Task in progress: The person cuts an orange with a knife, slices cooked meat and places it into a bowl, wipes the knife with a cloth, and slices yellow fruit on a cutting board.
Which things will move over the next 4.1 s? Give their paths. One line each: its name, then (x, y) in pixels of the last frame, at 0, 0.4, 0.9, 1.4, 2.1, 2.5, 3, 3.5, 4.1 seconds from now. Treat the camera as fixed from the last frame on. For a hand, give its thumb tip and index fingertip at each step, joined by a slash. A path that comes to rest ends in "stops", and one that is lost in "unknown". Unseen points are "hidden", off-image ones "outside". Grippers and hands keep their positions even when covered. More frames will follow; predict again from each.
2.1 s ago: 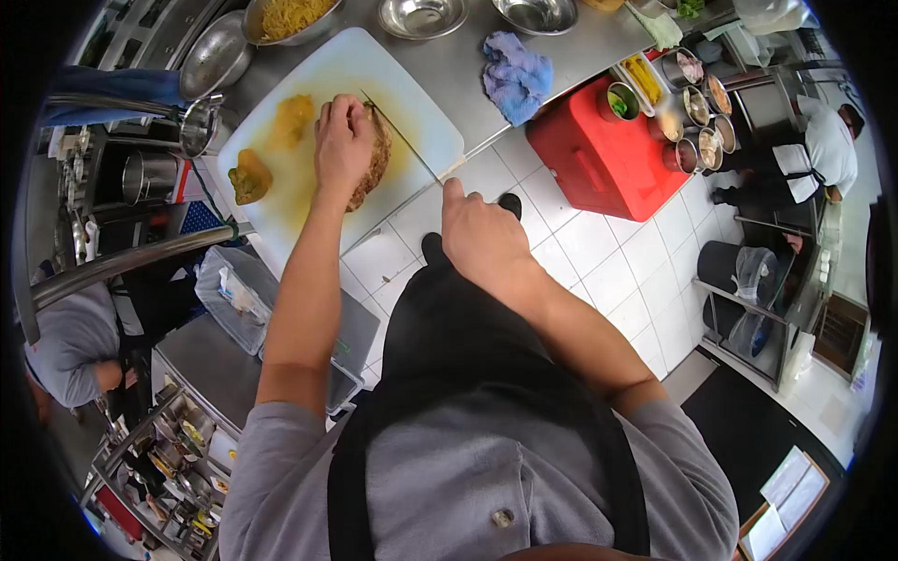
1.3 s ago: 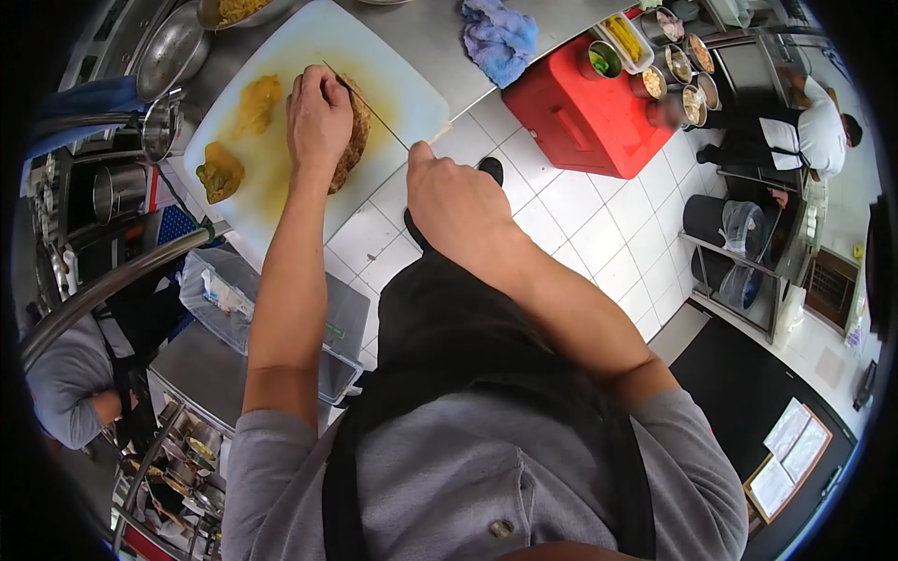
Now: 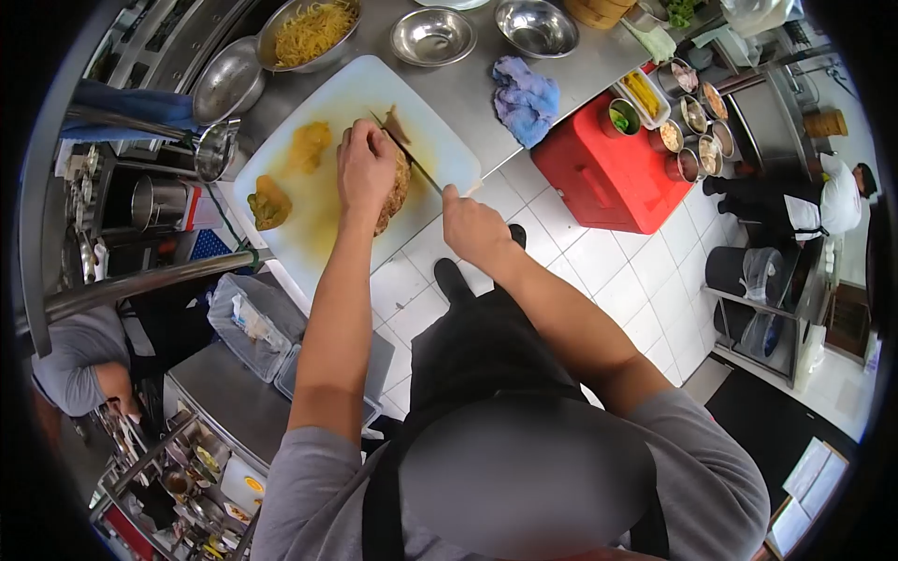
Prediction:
chef's knife with orange handle: (428, 178) (441, 185) (442, 203) (432, 191) (418, 164) (435, 189) (440, 196) (415, 166) (414, 166)
right hand: (458, 219)/(459, 209) (474, 231)/(476, 219) (474, 254)/(479, 242) (453, 233)/(461, 225) (445, 201)/(448, 192) (470, 236)/(471, 222) (473, 242)/(479, 233) (439, 207)/(443, 197) (440, 207)/(444, 198)

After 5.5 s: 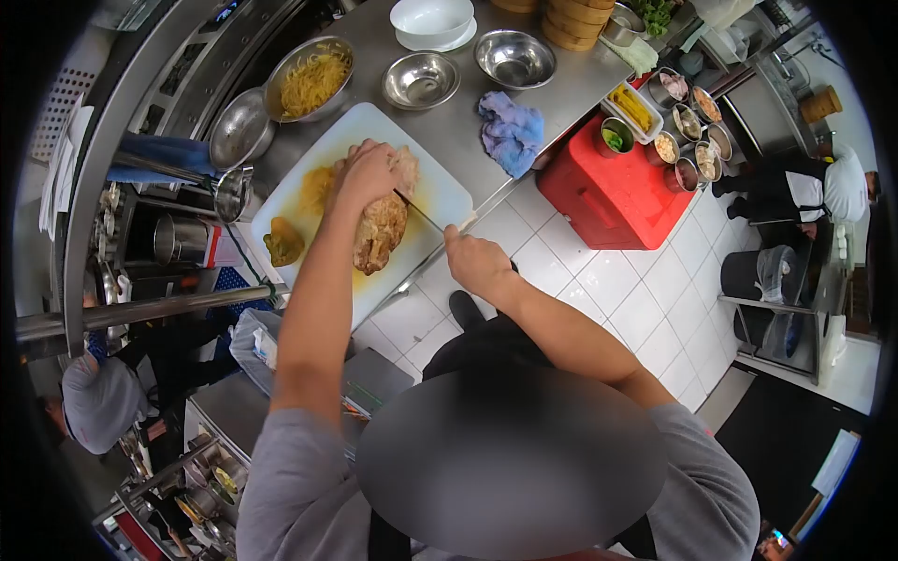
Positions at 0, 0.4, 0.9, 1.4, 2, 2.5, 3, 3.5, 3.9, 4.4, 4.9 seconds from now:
chef's knife with orange handle: (432, 223) (442, 216) (425, 212) (421, 226) (420, 225) (401, 202) (433, 228) (433, 226) (423, 235) (405, 211) (426, 225)
left hand: (394, 171)/(387, 160) (397, 167)/(393, 154) (376, 183)/(371, 178) stops
right hand: (461, 252)/(461, 245) (473, 240)/(471, 231) (456, 240)/(455, 234) (460, 269)/(459, 252) (447, 263)/(453, 254) (424, 231)/(428, 221) (460, 255)/(460, 243) (464, 256)/(464, 247) (454, 273)/(458, 263) (430, 242)/(435, 230) (454, 254)/(459, 248)

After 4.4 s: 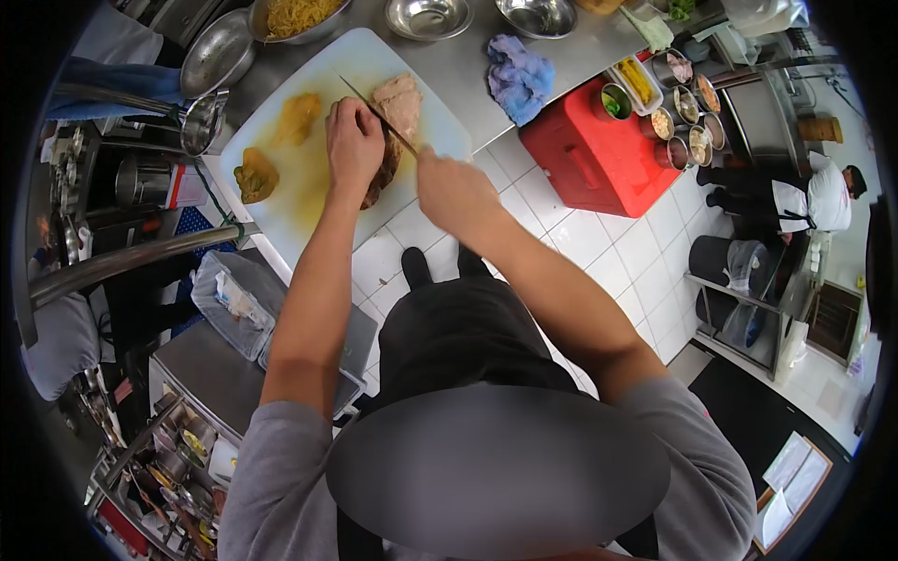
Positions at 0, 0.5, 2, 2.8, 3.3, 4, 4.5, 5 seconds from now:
chef's knife with orange handle: (406, 144) (426, 163) (402, 149) (410, 154) (403, 151) (507, 198) (504, 152) (566, 96)
chunk of cooked meat: (383, 167) (384, 165) (382, 166) (383, 169) (381, 168) (364, 163) stops
pile of meat slices: (398, 105) (398, 105) (398, 105) (398, 105) (398, 105) (402, 108) (404, 93) outside
left hand: (367, 114)/(363, 112) (367, 112)/(364, 108) (362, 115)/(358, 111) (369, 117)/(364, 113) (365, 117)/(361, 112) (390, 107)/(390, 73) (393, 97)/(395, 77) (411, 18)/(388, 28)
right hand: (431, 181)/(436, 169) (456, 197)/(460, 191) (428, 189)/(434, 180) (437, 190)/(440, 183) (428, 182)/(430, 172) (527, 212)/(533, 232) (520, 155)/(518, 172) (586, 115)/(588, 139)

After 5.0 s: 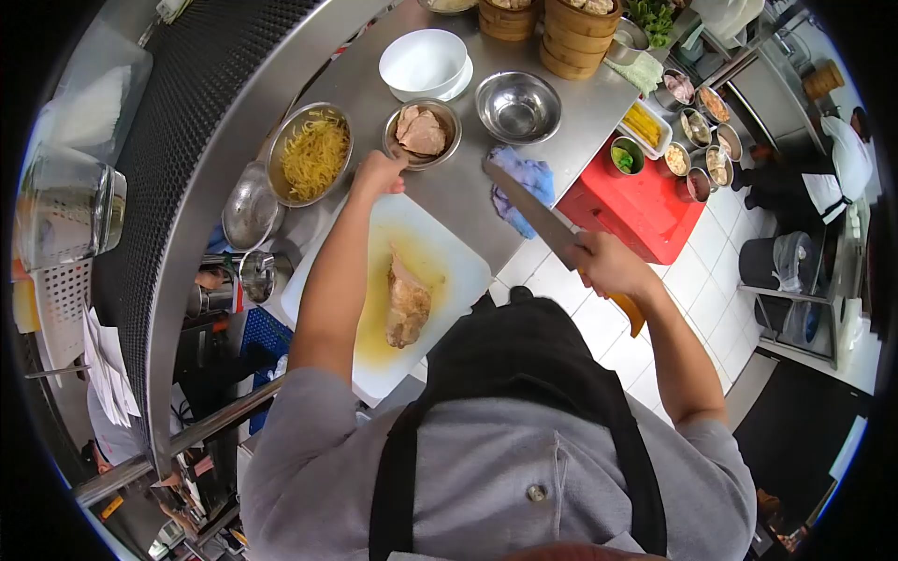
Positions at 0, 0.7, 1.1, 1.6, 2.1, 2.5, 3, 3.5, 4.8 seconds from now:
chef's knife with orange handle: (553, 231) (593, 175) (613, 145) (518, 132) (564, 193) (600, 196) (454, 219) (413, 283) (403, 284)
chunk of cooked meat: (407, 303) (407, 303) (407, 303) (407, 303) (407, 303) (407, 303) (390, 312) (462, 148) (500, 63)
pile of meat slices: (420, 132) (356, 42) (352, 56) stops
small steel bowl: (422, 135) (357, 43) (353, 56) stops
deeper steel bowl: (518, 108) (518, 108) (518, 108) (518, 108) (518, 108) (518, 108) (518, 108) (518, 108) (500, 56)
blue cloth: (521, 189) (521, 189) (521, 189) (499, 192) (452, 152) (476, 157) stops
left hand: (406, 165)/(390, 176) (335, 54)/(335, 53) (391, 101)/(386, 107) (496, 179)/(495, 181) (444, 150)/(449, 165) (425, 248)/(372, 256) (400, 303)/(378, 304) (472, 121)/(464, 128) (478, 63)/(434, 58)
right hand: (573, 249)/(579, 267) (566, 206)/(564, 205) (659, 148)/(651, 137) (572, 158)/(555, 138) (618, 230)/(597, 210) (656, 216)/(640, 200) (516, 226)/(493, 215) (482, 239)/(474, 232) (526, 54)/(527, 68)

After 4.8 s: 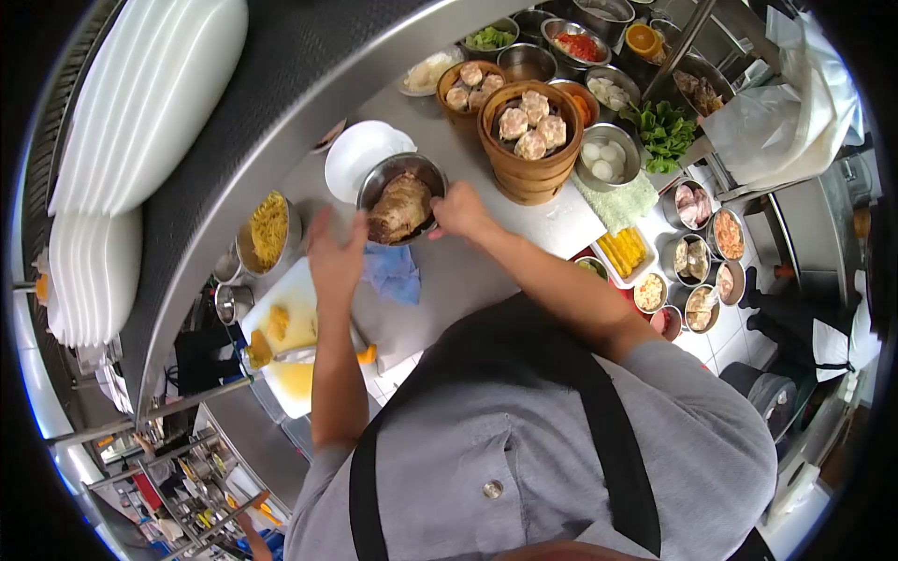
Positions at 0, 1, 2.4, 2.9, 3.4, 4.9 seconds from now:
chef's knife with orange handle: (312, 353) (312, 353) (312, 353) (312, 353) (333, 354) (291, 465)
chunk of cooked meat: (400, 206) (429, 4) hidden (398, 29) stops
deeper steel bowl: (403, 198) (435, 4) hidden (396, 32) stops
blue cloth: (391, 271) (391, 271) (388, 264) (334, 351) (324, 467) (282, 474)
left hand: (361, 219)/(325, 207) (409, 9)/(414, 6) (398, 266)/(381, 250) (295, 363)/(312, 348) (305, 475)/(308, 467) (287, 482)/(271, 477)
right hand: (431, 199)/(438, 208) (469, 251)/(467, 238) (482, 249)/(479, 246) (361, 353)/(366, 340) (369, 372)/(348, 355) (288, 481)/(289, 474)

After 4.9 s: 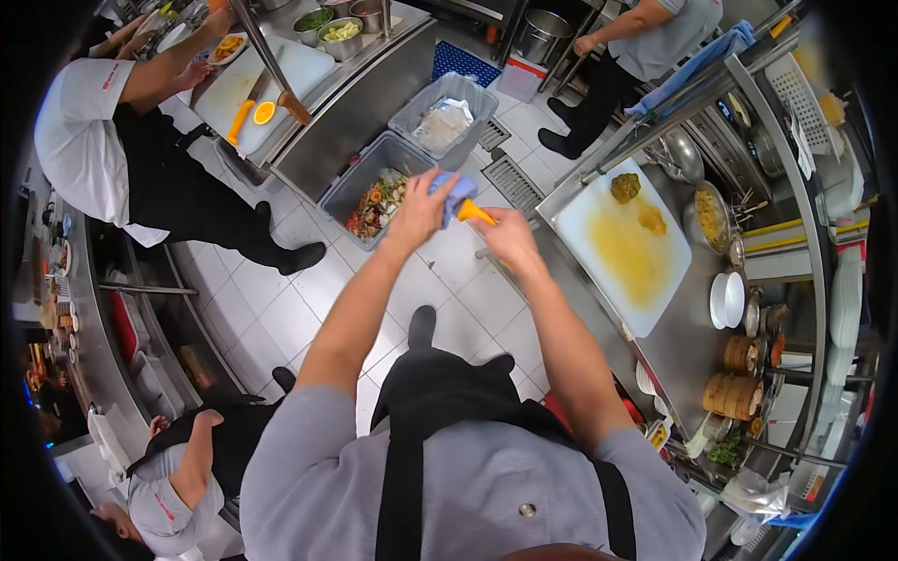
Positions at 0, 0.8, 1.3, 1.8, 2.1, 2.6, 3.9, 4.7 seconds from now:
chef's knife with orange handle: (464, 208) (584, 299) (696, 416) (701, 433) (687, 452) (704, 444) (670, 351) (665, 322)
blue cloth: (452, 194) (439, 179) (654, 269) (712, 281) (662, 397) (682, 382) (692, 343) (692, 343)
piece of yellow fruit: (651, 217) (651, 217) (651, 217) (651, 217) (651, 217) (651, 217) (656, 212) (662, 251)
left hand: (440, 203)/(456, 177) (432, 167)/(432, 153) (652, 290)/(652, 273) (707, 284)/(719, 277) (649, 392)/(656, 397) (672, 382)/(678, 379) (662, 217)/(654, 208) (658, 260)/(668, 241)
right hand: (474, 221)/(475, 216) (609, 353)/(615, 326) (676, 444)/(692, 440) (679, 461)/(692, 458) (665, 476)/(679, 475) (682, 467)/(694, 467) (652, 371)/(654, 371) (654, 345)/(656, 347)

